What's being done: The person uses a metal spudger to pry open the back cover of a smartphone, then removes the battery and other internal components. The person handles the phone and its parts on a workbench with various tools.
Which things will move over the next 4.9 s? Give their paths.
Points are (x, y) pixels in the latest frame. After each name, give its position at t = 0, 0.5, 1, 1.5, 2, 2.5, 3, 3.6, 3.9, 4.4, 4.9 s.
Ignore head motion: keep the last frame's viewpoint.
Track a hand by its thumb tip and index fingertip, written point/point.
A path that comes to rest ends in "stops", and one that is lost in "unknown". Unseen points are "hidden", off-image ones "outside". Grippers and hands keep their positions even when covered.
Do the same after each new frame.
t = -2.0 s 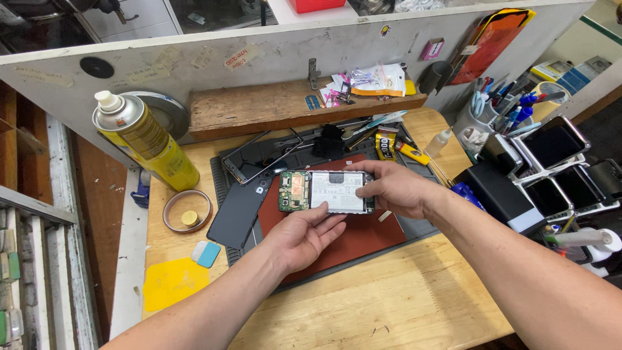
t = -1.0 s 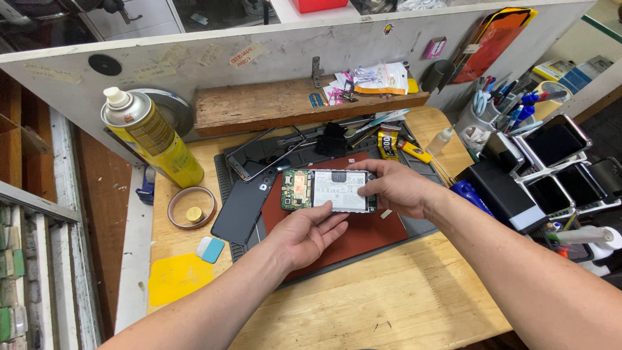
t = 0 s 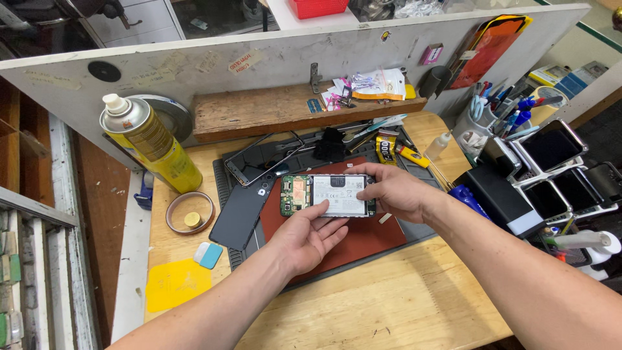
opened smartphone with exposed battery: (328, 195) (327, 197) (326, 196) (327, 197) (328, 198) (328, 199) (331, 200) (333, 202) (332, 202) (325, 197) (320, 207)
left hand: (324, 202)/(334, 200) (319, 196)/(332, 200) (318, 196)/(330, 201) (320, 198)/(331, 201) (323, 200)/(331, 201) (325, 202)/(332, 205) (330, 206)/(337, 207) (330, 208)/(337, 208) (329, 209)/(336, 209) (314, 188)/(328, 188) (318, 193)/(315, 199)
right hand: (360, 197)/(344, 176) (359, 198)/(344, 178) (357, 199)/(344, 179) (358, 198)/(344, 178) (358, 199)/(345, 178) (360, 200)/(345, 179) (362, 201)/(348, 181) (364, 202)/(349, 182) (362, 203)/(348, 183) (344, 210)/(346, 215) (376, 195)/(374, 207)

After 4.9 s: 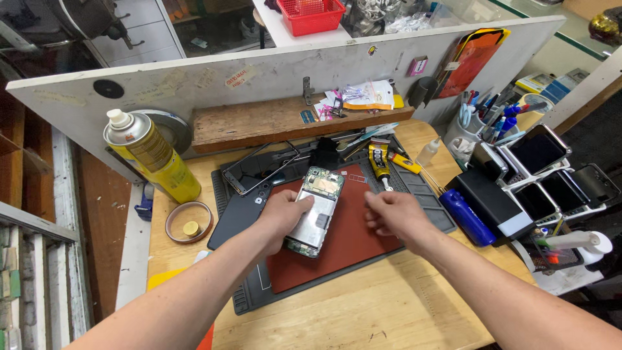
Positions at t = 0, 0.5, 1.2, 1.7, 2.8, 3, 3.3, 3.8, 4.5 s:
opened smartphone with exposed battery: (315, 212) (326, 224) (323, 220) (322, 220) (330, 219) (329, 217) (332, 221) (328, 223) (322, 198)
flat metal spudger: (383, 218) (394, 213) (398, 207) stops
left hand: (312, 199)/(310, 205) (329, 234)/(318, 202) (333, 251)/(319, 206) (333, 249)/(319, 206) (317, 219)/(306, 205) (323, 245)/(307, 209) (334, 237)/(310, 209) (325, 221)/(320, 219) (312, 198)/(317, 199)
right hand: (367, 199)/(367, 211) (382, 225)/(383, 216) (353, 227)/(350, 209) (351, 222)/(348, 212) (373, 212)/(372, 213) (364, 219)/(363, 225) (365, 223)/(362, 226) (360, 220)/(360, 220) (341, 215)/(338, 216)

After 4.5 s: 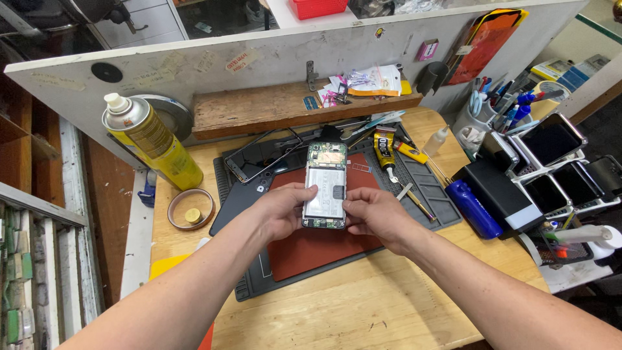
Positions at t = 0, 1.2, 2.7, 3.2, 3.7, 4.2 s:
opened smartphone with exposed battery: (326, 186) (319, 212) (331, 186) (333, 191) (330, 184) (337, 187)
left hand: (315, 186)/(320, 187) (302, 159)/(331, 203) (311, 155)/(346, 169) (310, 157)/(345, 166) (303, 147)/(349, 160) (314, 148)/(358, 166)
right hand: (345, 203)/(341, 204) (330, 184)/(320, 188) (326, 173)/(325, 163) (329, 177)/(329, 164) (327, 171)/(328, 160) (336, 174)/(338, 166)

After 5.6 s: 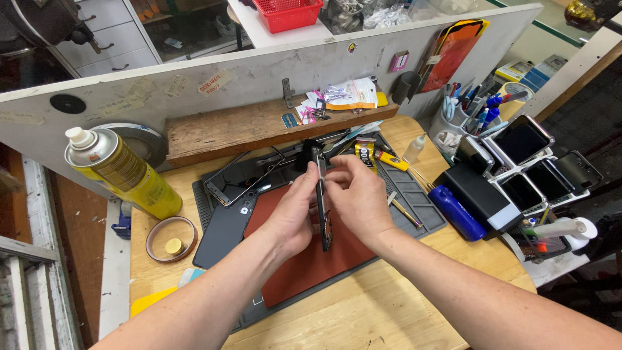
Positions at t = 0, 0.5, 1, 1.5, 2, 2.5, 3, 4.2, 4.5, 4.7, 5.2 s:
opened smartphone with exposed battery: (322, 199) (323, 212) (319, 208) (323, 209) (325, 205) (327, 204) (328, 202) (316, 206) stops
left hand: (311, 161)/(326, 174) (314, 177)/(341, 200) (311, 177)/(334, 190) (315, 178)/(329, 198) (317, 177)/(331, 196) (320, 174)/(331, 195) (312, 174)/(333, 188) (299, 177)/(327, 192) (302, 177)/(324, 192) stops
right hand: (329, 180)/(333, 162) (329, 193)/(329, 175) (326, 192)/(327, 196) (326, 192)/(329, 196) (332, 190)/(330, 186) (331, 188)/(330, 187) (331, 178)/(332, 171) (325, 184)/(322, 188) (314, 197)/(318, 202) (313, 196)/(317, 199) (316, 192)/(321, 196)

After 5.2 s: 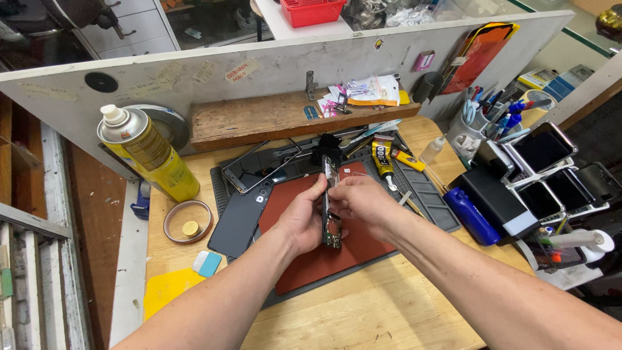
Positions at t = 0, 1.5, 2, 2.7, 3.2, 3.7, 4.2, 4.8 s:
opened smartphone with exposed battery: (331, 202) (321, 223) (317, 221) (315, 218) (320, 219) (319, 220) (317, 211) (318, 212)
small translucent dropper bottle: (431, 151) (431, 151) (415, 137) (355, 177) (355, 180) (355, 181) (339, 193) (341, 193)
left hand: (321, 173)/(339, 191) (315, 194)/(321, 205) (315, 184)/(321, 197) (315, 180)/(322, 192) (320, 180)/(326, 194) (318, 180)/(327, 194) (313, 174)/(323, 187) (313, 175)/(325, 188)
right hand: (331, 190)/(336, 195) (415, 165)/(443, 148) (405, 141)/(419, 132) (351, 190)/(345, 170) (350, 194)/(346, 173) (350, 194)/(346, 174) (336, 206)/(329, 186) (337, 206)/(332, 186)

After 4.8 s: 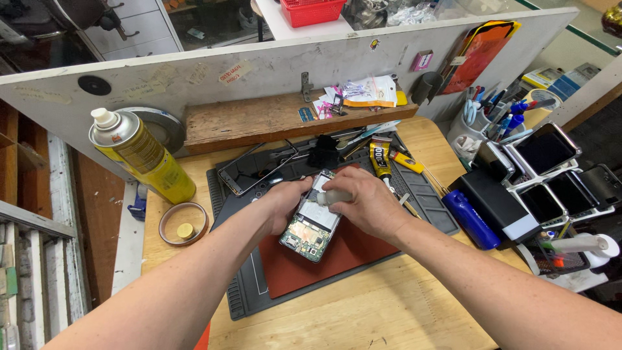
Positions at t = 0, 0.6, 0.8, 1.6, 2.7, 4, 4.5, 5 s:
opened smartphone with exposed battery: (315, 216) (318, 216) (319, 216) (317, 224) (335, 223) stops
flat metal spudger: (402, 200) (402, 200) (402, 200) (402, 200) (402, 200) (400, 203) (376, 192) (382, 182)
small translucent dropper bottle: (335, 197) (353, 179) (352, 180) (428, 147) stops
left hand: (310, 178)/(322, 191) (313, 177)/(324, 188) (315, 177)/(328, 188) (333, 191)/(330, 198) (325, 214)/(328, 208) (341, 197)/(338, 199) (333, 203)/(333, 199) (338, 245)/(339, 202)
right hand: (333, 210)/(327, 190) (349, 190)/(346, 171) (348, 191)/(346, 172) (419, 152)/(434, 144) (334, 211)/(337, 199) (393, 188)/(395, 186) (375, 183)/(366, 174) (375, 178)/(363, 182)

